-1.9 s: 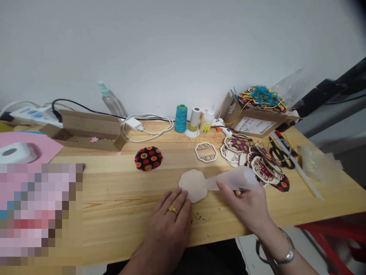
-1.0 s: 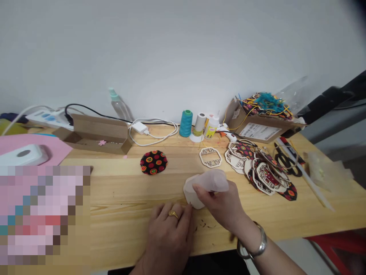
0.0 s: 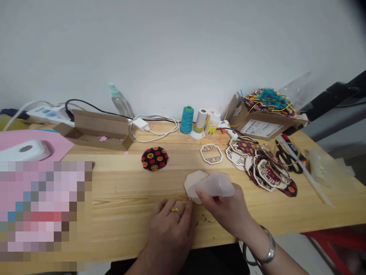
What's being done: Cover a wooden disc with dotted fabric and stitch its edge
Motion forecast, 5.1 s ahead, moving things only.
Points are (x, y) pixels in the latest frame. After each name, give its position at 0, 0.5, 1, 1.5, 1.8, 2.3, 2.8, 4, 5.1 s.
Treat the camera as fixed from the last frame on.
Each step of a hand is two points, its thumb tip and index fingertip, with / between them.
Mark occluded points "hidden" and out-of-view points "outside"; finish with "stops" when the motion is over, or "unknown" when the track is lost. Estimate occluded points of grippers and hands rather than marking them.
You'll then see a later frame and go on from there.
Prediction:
translucent glue bottle: (216, 185) (219, 185) (230, 178) (230, 177) (222, 182) (227, 185) (210, 210) (180, 137) (180, 137)
black dotted fabric piece: (155, 158) (155, 158) (155, 158) (155, 158) (155, 158) (155, 158) (155, 158) (155, 158) (177, 164)
left hand: (190, 210)/(194, 204) (190, 210)/(194, 204) (190, 210)/(195, 203) (191, 210)/(195, 203) (191, 210)/(195, 202) (191, 210)/(195, 203) (216, 221)/(222, 196) (177, 162)/(175, 147) (178, 174)/(178, 173)
right hand: (200, 189)/(205, 192) (202, 189)/(206, 190) (214, 180)/(219, 191) (216, 179)/(225, 194) (208, 185)/(215, 193) (213, 188)/(216, 193) (215, 206)/(205, 192) (188, 146)/(191, 135) (207, 178)/(202, 168)

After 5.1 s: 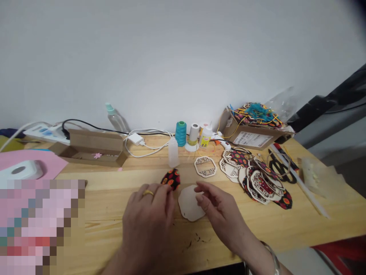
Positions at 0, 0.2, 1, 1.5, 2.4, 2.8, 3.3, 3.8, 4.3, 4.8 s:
black dotted fabric piece: (170, 181) (197, 195) (197, 200) (196, 201) (195, 202) (195, 203) (194, 202) (192, 206) (189, 209) (192, 205)
left hand: (170, 192)/(171, 191) (190, 214)/(196, 207) (187, 195)/(186, 197) (184, 197)/(187, 199) (181, 197)/(181, 202) (182, 197)/(179, 194) (189, 222)/(178, 187) (182, 217)/(182, 180) (179, 213)/(186, 188) (179, 214)/(183, 190)
right hand: (199, 196)/(194, 185) (196, 194)/(192, 197) (203, 195)/(202, 198) (207, 195)/(203, 199) (206, 198)/(207, 203) (207, 198)/(209, 197) (203, 216)/(204, 184) (203, 221)/(209, 186) (188, 247)/(186, 195) (199, 236)/(201, 187)

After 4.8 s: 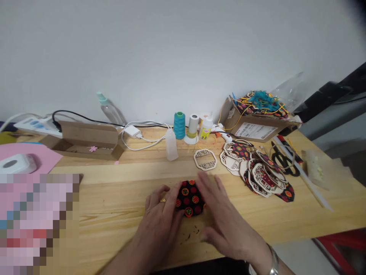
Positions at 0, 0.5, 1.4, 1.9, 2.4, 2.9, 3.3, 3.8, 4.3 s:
left hand: (177, 207)/(181, 183) (181, 203)/(182, 179) (172, 200)/(180, 189) (174, 203)/(181, 204) (181, 205)/(191, 189) (184, 208)/(186, 189) (175, 203)/(176, 181) (173, 197)/(172, 177) (178, 199)/(170, 176)
right hand: (197, 230)/(199, 181) (199, 205)/(191, 189) (201, 209)/(193, 193) (198, 219)/(187, 208) (199, 219)/(187, 210) (198, 210)/(193, 192) (195, 221)/(201, 179) (187, 219)/(197, 178) (187, 217)/(199, 178)

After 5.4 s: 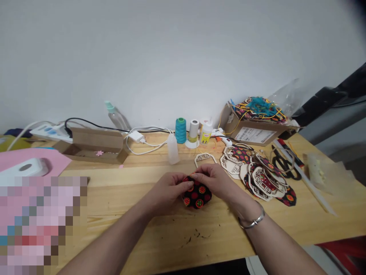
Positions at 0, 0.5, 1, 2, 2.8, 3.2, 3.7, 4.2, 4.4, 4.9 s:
black dotted fabric piece: (196, 192) (190, 183) (185, 189) (186, 199) (182, 190) (183, 194) (182, 201) (180, 196) (181, 198) (181, 200)
left hand: (195, 183)/(196, 188) (188, 176)/(191, 179) (186, 175)/(190, 178) (191, 185)/(192, 190) (185, 174)/(188, 180) (187, 179)/(190, 182) (187, 184)/(189, 186) (184, 182)/(182, 181) (188, 181)/(187, 184) (188, 183)/(187, 183)
right hand: (191, 175)/(193, 181) (194, 172)/(199, 179) (192, 175)/(195, 187) (191, 180)/(199, 191) (191, 179)/(197, 191) (192, 177)/(196, 193) (189, 190)/(198, 199) (190, 188)/(194, 194) stops

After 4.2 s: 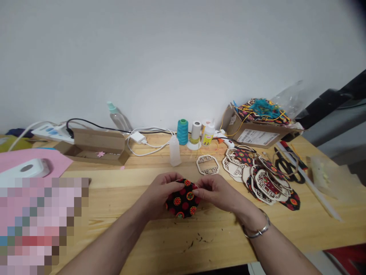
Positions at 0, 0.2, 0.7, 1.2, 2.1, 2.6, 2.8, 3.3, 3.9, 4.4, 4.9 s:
black dotted fabric piece: (183, 199) (183, 201) (183, 203) (184, 207) (181, 199) (181, 196) (182, 199) stops
left hand: (187, 185)/(185, 185) (190, 184)/(190, 187) (191, 186)/(189, 187) (195, 193)/(194, 193) (189, 183)/(189, 186) (186, 179)/(186, 181) (188, 182)/(188, 184) (191, 185)/(191, 189) (192, 189)/(192, 179) (193, 190)/(194, 192) (192, 192)/(194, 194)
right hand: (192, 192)/(197, 198) (192, 188)/(199, 198) (193, 189)/(198, 198) (193, 192)/(200, 200) (197, 182)/(201, 194) (197, 181)/(203, 193) (195, 182)/(194, 188) (196, 189)/(192, 192) stops

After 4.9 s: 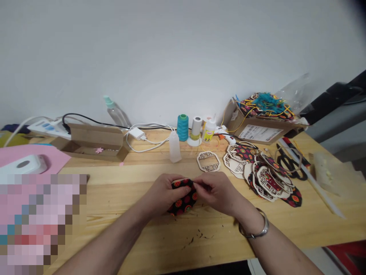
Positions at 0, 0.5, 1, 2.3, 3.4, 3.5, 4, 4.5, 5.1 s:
black dotted fabric piece: (182, 197) (182, 197) (181, 198) (181, 189) (186, 188) (186, 187) (184, 183) (186, 186) (192, 184)
left hand: (192, 189)/(195, 190) (191, 190)/(192, 195) (192, 193)/(191, 196) (188, 179)/(189, 178) (184, 172)/(191, 173) (184, 172)/(190, 172) (181, 167)/(187, 169) (180, 165)/(190, 172) (191, 184)/(195, 183)
right hand: (196, 185)/(192, 189) (196, 186)/(196, 191) (199, 182)/(200, 188) (188, 178)/(190, 182) (194, 178)/(198, 183) (194, 177)/(197, 182) (191, 188)/(195, 195) (195, 178)/(200, 184) (201, 166)/(199, 177)

